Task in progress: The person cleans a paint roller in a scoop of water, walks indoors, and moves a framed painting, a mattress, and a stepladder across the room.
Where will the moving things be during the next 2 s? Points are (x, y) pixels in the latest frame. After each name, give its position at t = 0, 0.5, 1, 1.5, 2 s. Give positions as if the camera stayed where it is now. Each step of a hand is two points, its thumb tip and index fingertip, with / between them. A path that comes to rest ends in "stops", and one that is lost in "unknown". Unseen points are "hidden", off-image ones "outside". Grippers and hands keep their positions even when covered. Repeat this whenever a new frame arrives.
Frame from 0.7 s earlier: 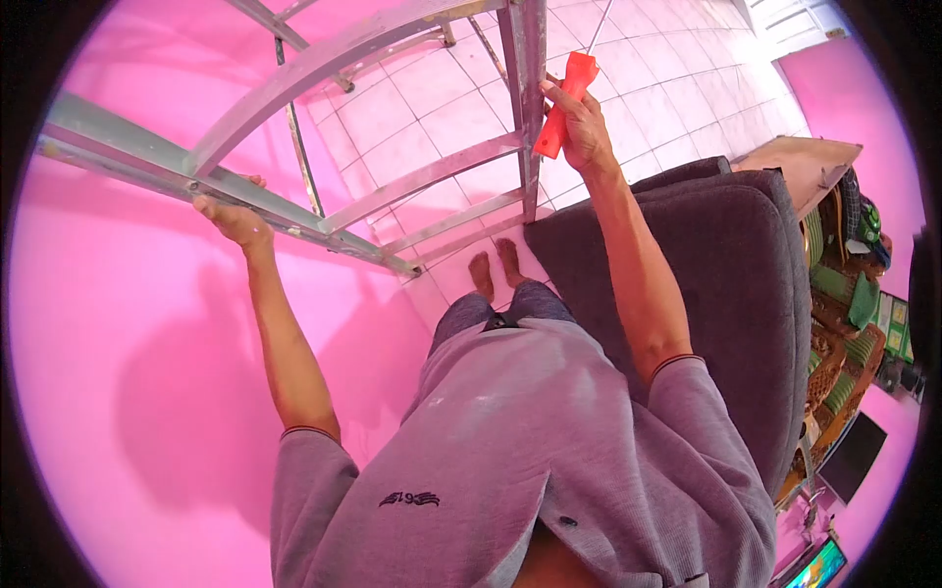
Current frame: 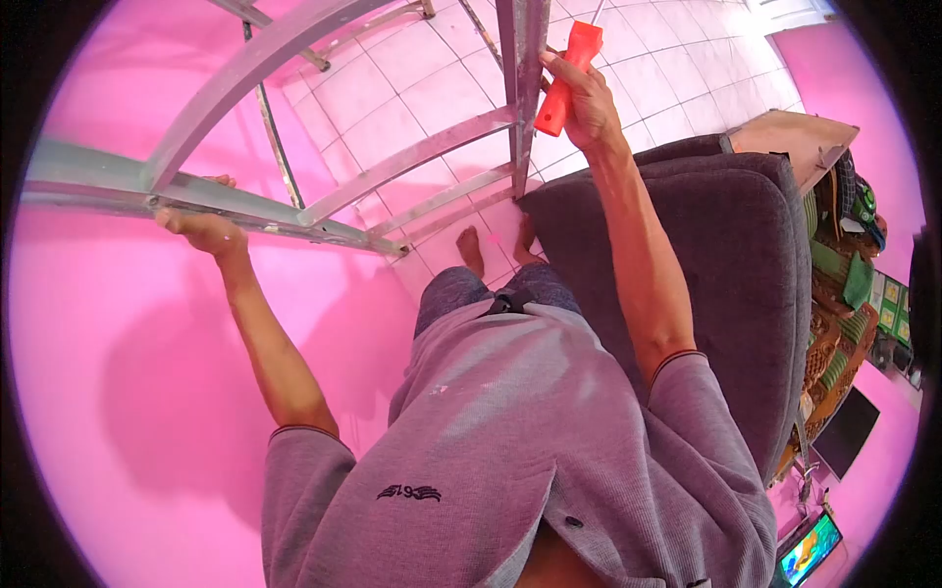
aluminium stepladder: (353, 125) (355, 116) (324, 63) hidden hidden
paint roller with orange handle: (570, 76) (571, 77) (569, 67) (547, 25) outside
left hand: (159, 230)/(184, 177) (158, 231)/(184, 178) (150, 219)/(170, 187) (148, 210)/(189, 184) (184, 182)/(203, 169)
right hand: (548, 56)/(538, 49) (550, 58)/(540, 49) (549, 55)/(537, 46) (513, 47)/(502, 38) (606, 10)/(571, 71)

